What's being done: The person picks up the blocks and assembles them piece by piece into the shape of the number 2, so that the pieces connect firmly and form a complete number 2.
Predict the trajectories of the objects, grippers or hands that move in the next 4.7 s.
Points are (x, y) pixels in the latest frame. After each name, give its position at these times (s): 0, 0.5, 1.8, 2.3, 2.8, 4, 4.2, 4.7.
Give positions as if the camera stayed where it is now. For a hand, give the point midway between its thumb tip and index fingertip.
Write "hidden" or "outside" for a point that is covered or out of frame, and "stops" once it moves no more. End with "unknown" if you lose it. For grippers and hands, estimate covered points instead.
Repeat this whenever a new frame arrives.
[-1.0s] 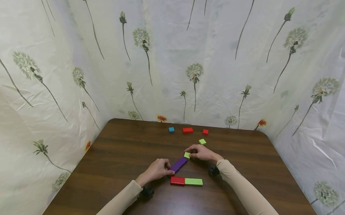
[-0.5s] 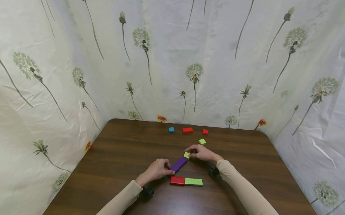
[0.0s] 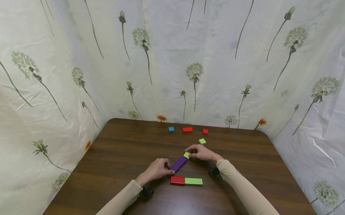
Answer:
right hand: (193, 152) (194, 148) (208, 135) (211, 136) (212, 137) (210, 139) stops

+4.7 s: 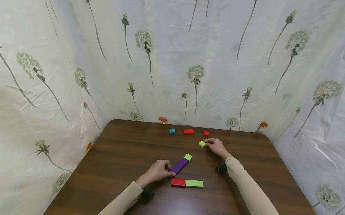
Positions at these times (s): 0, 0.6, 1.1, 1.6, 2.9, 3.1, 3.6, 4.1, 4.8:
small lime green square block: (202, 144) (201, 145) (199, 146) (196, 148) (191, 152) stops
right hand: (210, 141) (208, 142) (205, 143) (203, 144) (198, 149) (198, 149) (197, 149) (197, 149) (199, 155)

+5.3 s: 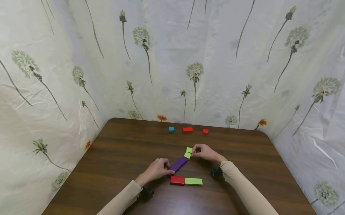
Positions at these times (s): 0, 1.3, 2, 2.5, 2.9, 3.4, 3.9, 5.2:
small red square block: (205, 131) (205, 131) (205, 131) (205, 131) (205, 132) (205, 132) (205, 133) (197, 142)
right hand: (198, 152) (200, 142) (208, 135) (216, 128) (214, 127) (212, 129) (212, 130) (204, 138)

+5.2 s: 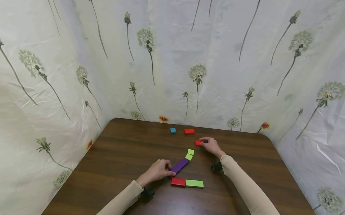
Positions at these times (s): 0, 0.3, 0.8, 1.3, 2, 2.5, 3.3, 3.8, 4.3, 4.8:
small red square block: (198, 143) (196, 144) (193, 145) (192, 145) stops
right hand: (205, 140) (203, 141) (201, 142) stops

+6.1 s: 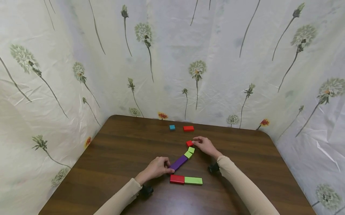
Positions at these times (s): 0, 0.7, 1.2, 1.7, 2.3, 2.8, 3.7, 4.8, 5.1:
left hand: (179, 167) (179, 167) (179, 167) (179, 167) (178, 167) (178, 167) (175, 148) (190, 127) (192, 127)

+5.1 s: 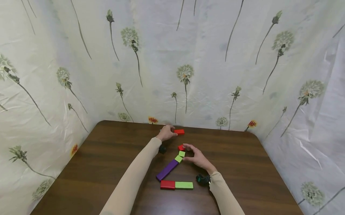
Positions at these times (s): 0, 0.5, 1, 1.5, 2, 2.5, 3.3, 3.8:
red rectangular block: (180, 132) (179, 132) (180, 132) (178, 133) (177, 135) (177, 137) (176, 141) (176, 142)
left hand: (183, 130) (183, 130) (184, 131) (183, 132) (180, 134) (180, 136) (179, 139) (179, 140)

